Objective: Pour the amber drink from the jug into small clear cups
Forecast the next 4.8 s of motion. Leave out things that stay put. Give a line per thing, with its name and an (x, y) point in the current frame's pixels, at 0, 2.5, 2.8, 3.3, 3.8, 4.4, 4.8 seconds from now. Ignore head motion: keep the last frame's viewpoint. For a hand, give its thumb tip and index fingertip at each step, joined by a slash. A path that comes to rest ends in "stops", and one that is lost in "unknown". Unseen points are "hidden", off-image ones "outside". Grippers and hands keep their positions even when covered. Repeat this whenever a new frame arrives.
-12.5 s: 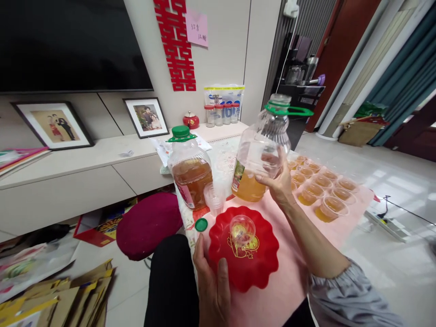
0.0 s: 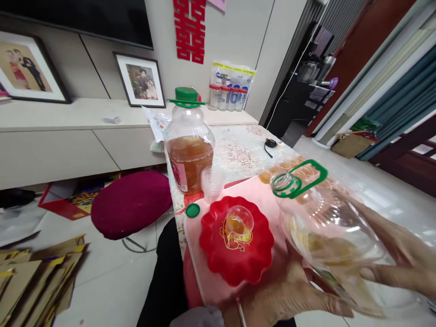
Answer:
open clear plastic jug with green handle: (334, 241) (253, 158) stops
small clear plastic cup: (238, 223) (238, 223) (238, 223) (239, 225) (261, 231) (297, 215) (297, 210)
right hand: (359, 266)/(342, 200) (264, 216)/(260, 215) (254, 214)/(254, 220) (245, 212)/(244, 219) (271, 216)/(268, 227) (312, 207)/(304, 210) (314, 204)/(306, 202)

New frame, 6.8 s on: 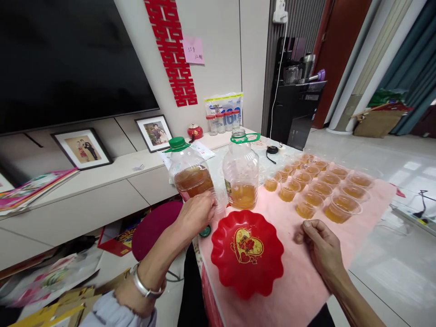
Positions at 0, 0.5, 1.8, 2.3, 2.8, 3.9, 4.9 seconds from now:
open clear plastic jug with green handle: (241, 172) (241, 172) (241, 172) (241, 172) (240, 171) (324, 238) (311, 266)
left hand: (209, 207)/(212, 214) (210, 206)/(213, 209) (237, 243)/(238, 251) (240, 229)/(237, 206) (243, 187)/(220, 163) (249, 263)/(221, 221) (245, 243)/(231, 217)
right hand: (304, 221)/(302, 228) (303, 221)/(301, 230) (300, 221)/(299, 230) (265, 190)/(268, 177) (245, 176)/(247, 164) (333, 261)/(343, 185) (335, 286)/(310, 224)

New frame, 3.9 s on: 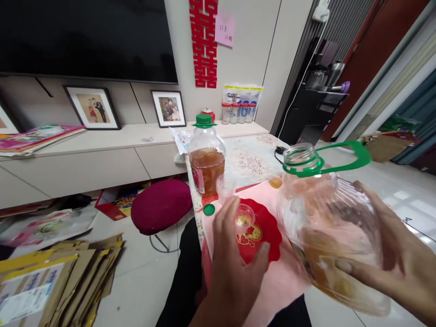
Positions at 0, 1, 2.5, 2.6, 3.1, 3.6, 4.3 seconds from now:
open clear plastic jug with green handle: (330, 232) (319, 252) (315, 244) (315, 244) (314, 242) (311, 240) (310, 235)
left hand: (256, 242)/(237, 200) (247, 227)/(236, 202) stops
right hand: (334, 253)/(357, 190) (332, 273)/(321, 218) (331, 261)/(313, 211) (331, 260)/(313, 210) (329, 259)/(312, 210) (325, 259)/(307, 208) (324, 256)/(306, 205)

